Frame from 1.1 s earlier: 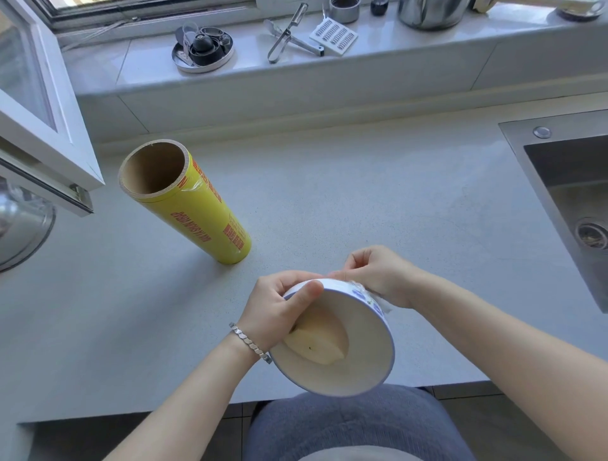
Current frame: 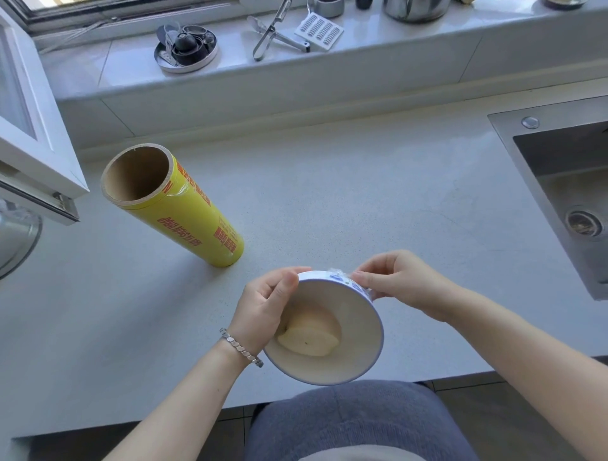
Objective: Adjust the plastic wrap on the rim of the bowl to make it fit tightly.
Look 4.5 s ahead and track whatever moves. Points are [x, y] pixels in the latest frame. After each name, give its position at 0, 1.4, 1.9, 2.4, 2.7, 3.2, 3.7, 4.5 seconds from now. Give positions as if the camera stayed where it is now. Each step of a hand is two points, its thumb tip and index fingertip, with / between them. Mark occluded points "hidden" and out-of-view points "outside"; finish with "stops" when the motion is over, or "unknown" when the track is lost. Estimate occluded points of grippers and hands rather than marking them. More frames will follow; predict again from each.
blue-rimmed white bowl with apple half: [324, 327] [320, 336] [324, 328] [319, 332] [317, 326] [315, 326] [321, 329] [306, 292]
clear plastic wrap sheet: [348, 287] [354, 286] [347, 288] [343, 284] [338, 283] [343, 286] [347, 288] [319, 270]
left hand: [303, 269]/[317, 271] [303, 281]/[321, 282] [307, 276]/[316, 278] [293, 275]/[310, 279] [290, 271]/[308, 273] [286, 273]/[305, 273] [291, 274]/[312, 275] [247, 246]/[276, 258]
right hand: [348, 275]/[348, 288] [362, 263]/[349, 275] [331, 265]/[337, 281] [353, 262]/[347, 258] [334, 269]/[315, 268] [343, 281]/[339, 271] [334, 273]/[341, 290] [351, 272]/[318, 281]

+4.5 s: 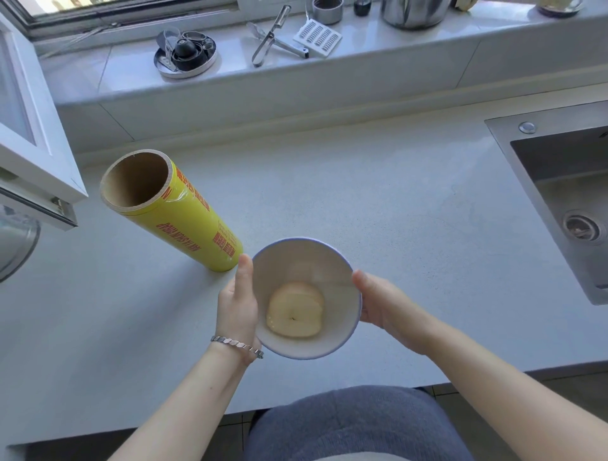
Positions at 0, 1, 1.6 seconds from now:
blue-rimmed white bowl with apple half: [305, 298] [318, 278] [310, 268]
clear plastic wrap sheet: [318, 276] [323, 260] [314, 251]
left hand: [246, 251]/[275, 264] [272, 249]/[287, 277] [268, 245]/[277, 269]
right hand: [350, 279]/[317, 287] [349, 250]/[332, 259] [339, 248]/[335, 254]

